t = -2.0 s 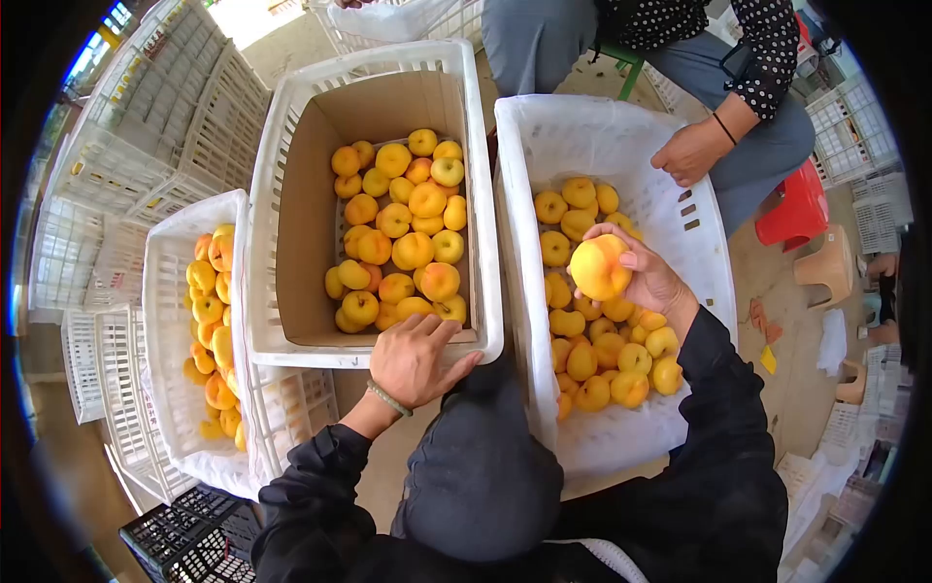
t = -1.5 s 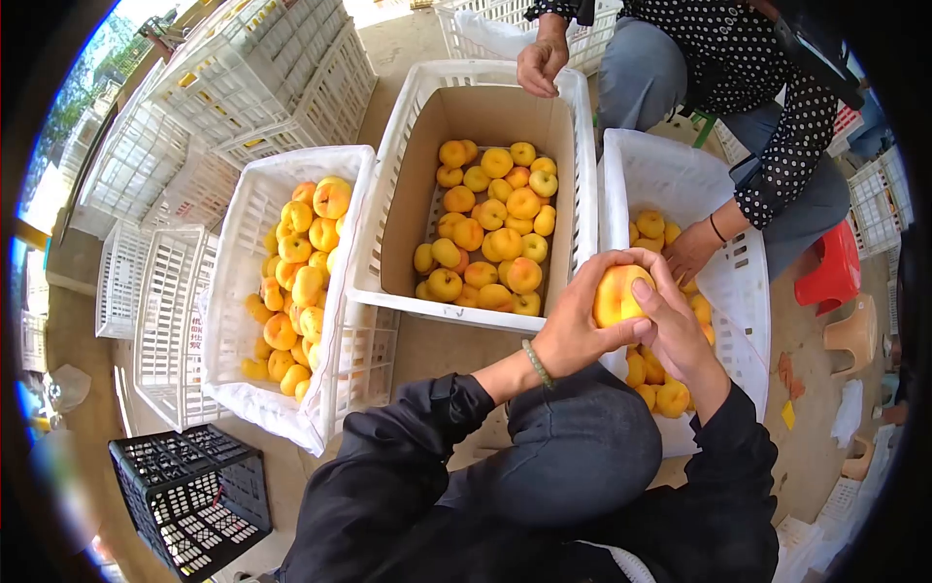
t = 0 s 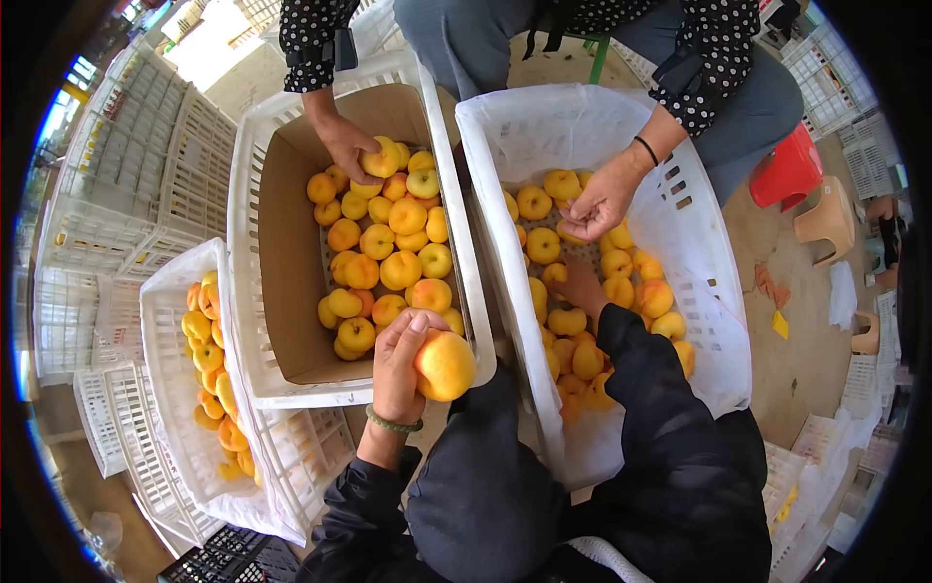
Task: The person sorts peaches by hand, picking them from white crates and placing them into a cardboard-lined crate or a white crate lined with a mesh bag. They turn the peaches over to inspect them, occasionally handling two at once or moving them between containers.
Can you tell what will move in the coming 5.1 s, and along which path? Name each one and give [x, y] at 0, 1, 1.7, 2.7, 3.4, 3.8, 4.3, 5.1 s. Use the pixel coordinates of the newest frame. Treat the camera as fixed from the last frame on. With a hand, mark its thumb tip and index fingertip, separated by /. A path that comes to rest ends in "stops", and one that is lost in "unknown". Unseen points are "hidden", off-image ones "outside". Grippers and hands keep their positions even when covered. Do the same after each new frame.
yellow-orange peach: [443, 364] [407, 392] [391, 378] [380, 418] [292, 420] [283, 421] [279, 419] [307, 291]
yellow peach: hidden [406, 304] [373, 298] [348, 348] [246, 362] [238, 364] [235, 367] hidden
yellow peach: hidden hidden [548, 276] [406, 329] [291, 338] [272, 342] [269, 340] [325, 237]
yellow peach: hidden hidden hidden hidden [581, 299] [380, 323] [399, 304] hidden
left hand: [421, 314]/[441, 328] [375, 311]/[424, 314] [342, 312]/[393, 310] [320, 359]/[375, 338] [226, 383]/[267, 345] [227, 387]/[262, 364] [220, 387]/[251, 346] [322, 232]/[326, 242]
right hand: [550, 286]/[560, 257] [561, 278]/[574, 287] [551, 252]/[540, 280] [580, 318]/[571, 294] [590, 280]/[560, 284] [368, 338]/[377, 293] [383, 310]/[385, 287] [605, 331]/[600, 311]

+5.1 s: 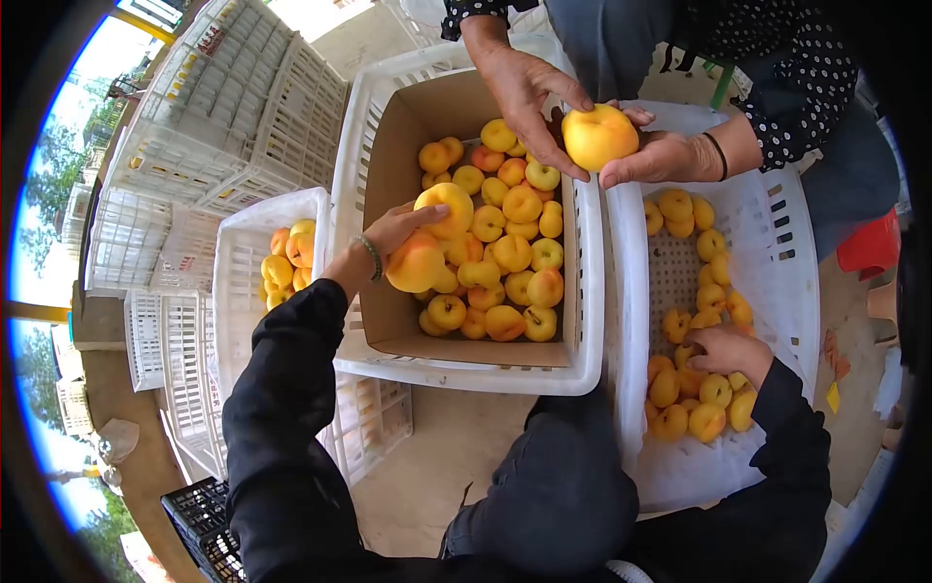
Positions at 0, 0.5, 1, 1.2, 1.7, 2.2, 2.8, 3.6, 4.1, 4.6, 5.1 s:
yellow-orange peach: [415, 261] [429, 236] [422, 242] hidden hidden hidden hidden hidden hidden hidden hidden
yellow peach: hidden hidden hidden hidden [661, 383] [654, 329] [490, 304] hidden hidden hidden hidden
yellow-orange peach: hidden hidden hidden hidden hidden hidden hidden [699, 343] [598, 378] [616, 411] [427, 302]
yellow peach: hidden hidden hidden hidden hidden hidden hidden hidden hidden [683, 360] [482, 267]
left hand: [445, 204]/[442, 215] [426, 195]/[408, 202] [433, 198]/[414, 205] [443, 230]/[433, 201] [542, 316]/[551, 278] [667, 324]/[660, 279] [523, 286]/[517, 281] [600, 298]/[587, 280] [612, 338]/[615, 357] [651, 378]/[660, 337] [474, 274]/[471, 272]
right hand: [693, 365]/[692, 343] [699, 373]/[698, 353] [698, 379]/[694, 358] [688, 381]/[683, 357] [668, 411]/[664, 381] [711, 304]/[673, 332] [650, 387]/[639, 357] [717, 360]/[696, 325] [677, 427]/[661, 413] [689, 385]/[676, 321] [670, 382]/[649, 346]

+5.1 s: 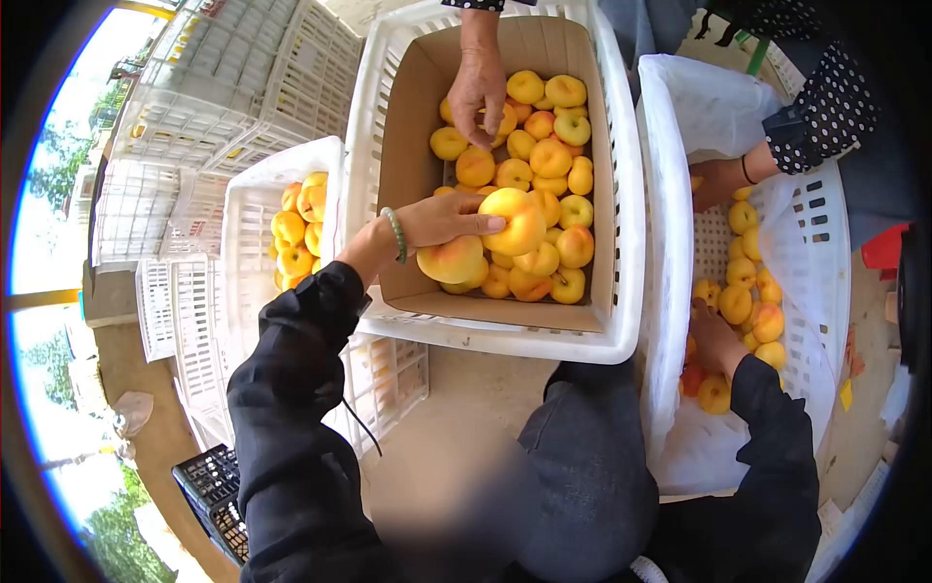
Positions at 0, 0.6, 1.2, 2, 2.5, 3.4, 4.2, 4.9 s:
yellow-orange peach: hidden [713, 310] [603, 283] [508, 189] hidden hidden hidden hidden
yellow-orange peach: hidden hidden hidden hidden [736, 314] [240, 417] hidden hidden
yellow peach: hidden hidden hidden hidden hidden hidden [739, 374] [771, 353]
left hand: [503, 226]/[498, 225] [533, 239]/[524, 215] [606, 302]/[608, 243] [514, 184]/[511, 163] [572, 204]/[576, 174] [221, 434]/[236, 384] [681, 377]/[711, 351] [758, 325]/[759, 300]
right hand: [697, 357]/[678, 316] [723, 306]/[715, 292] [736, 354]/[727, 349] [680, 334]/[671, 328] [742, 327]/[752, 308] [740, 518]/[754, 464] [738, 394]/[744, 361] [789, 409]/[789, 296]

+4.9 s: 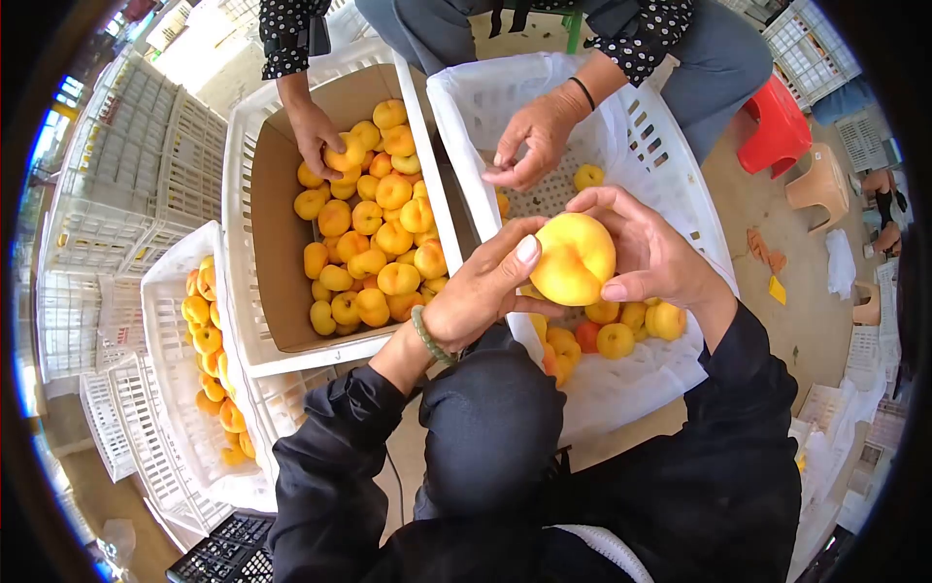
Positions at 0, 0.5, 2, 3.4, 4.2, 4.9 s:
yellow peach: [572, 258] [375, 310] [245, 408] hidden hidden hidden
yellow peach: hidden hidden hidden [550, 250] [469, 298] [476, 332]
left hand: [531, 238]/[555, 225] [376, 297]/[382, 287] [295, 458]/[239, 363] [279, 355]/[276, 330] [466, 244]/[493, 260] [481, 274]/[497, 293]
right hand: [611, 294]/[571, 205] [580, 267]/[567, 249] [577, 409]/[550, 375] [562, 265]/[543, 236] [628, 251]/[629, 247] [617, 215]/[611, 196]

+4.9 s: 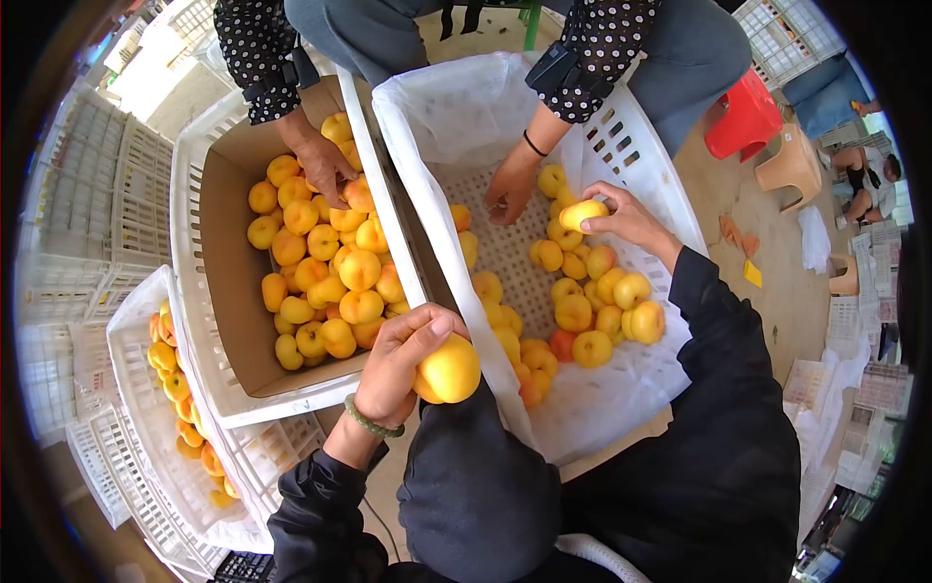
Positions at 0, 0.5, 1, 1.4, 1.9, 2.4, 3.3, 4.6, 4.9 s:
yellow peach: [446, 367] [463, 393] [427, 416] [410, 423] [303, 457] [303, 457] [380, 518] [288, 328] [299, 343]
yellow-orange peach: [584, 216] [501, 295] [420, 344] [431, 353] [299, 250] hidden hidden hidden hidden
left hand: [444, 318]/[464, 333] [482, 356]/[483, 297] [442, 407]/[450, 311] [430, 399]/[427, 310] [297, 248]/[295, 251] [384, 553]/[379, 554] [366, 481]/[385, 476] [293, 334]/[303, 303] [301, 354]/[316, 330]
right hand: [587, 223]/[579, 202] [554, 266]/[503, 281] [471, 398]/[427, 360] [440, 418]/[423, 287] [498, 387]/[479, 344] [493, 382]/[474, 350] [536, 485]/[512, 441] [594, 268]/[590, 243] [598, 266]/[598, 253]

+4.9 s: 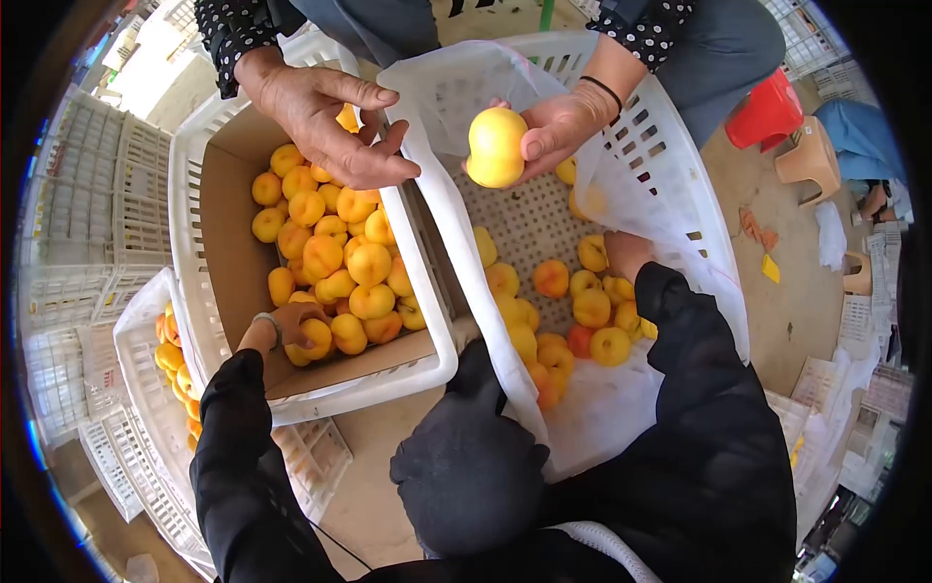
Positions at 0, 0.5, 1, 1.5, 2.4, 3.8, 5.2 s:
blemished yellow peach: hidden [610, 240] [550, 353] [357, 479] hidden hidden hidden
left hand: [310, 351]/[325, 325] [324, 336]/[324, 305] [567, 427]/[547, 294] [348, 522]/[332, 403] [254, 495]/[240, 478] [284, 361]/[283, 330] [406, 324]/[408, 299]
right hand: [618, 259]/[618, 245] [611, 264]/[605, 219] [621, 291]/[533, 325] [534, 516]/[504, 457] [597, 310]/[595, 282] [547, 290]/[534, 266] [663, 325]/[645, 276]

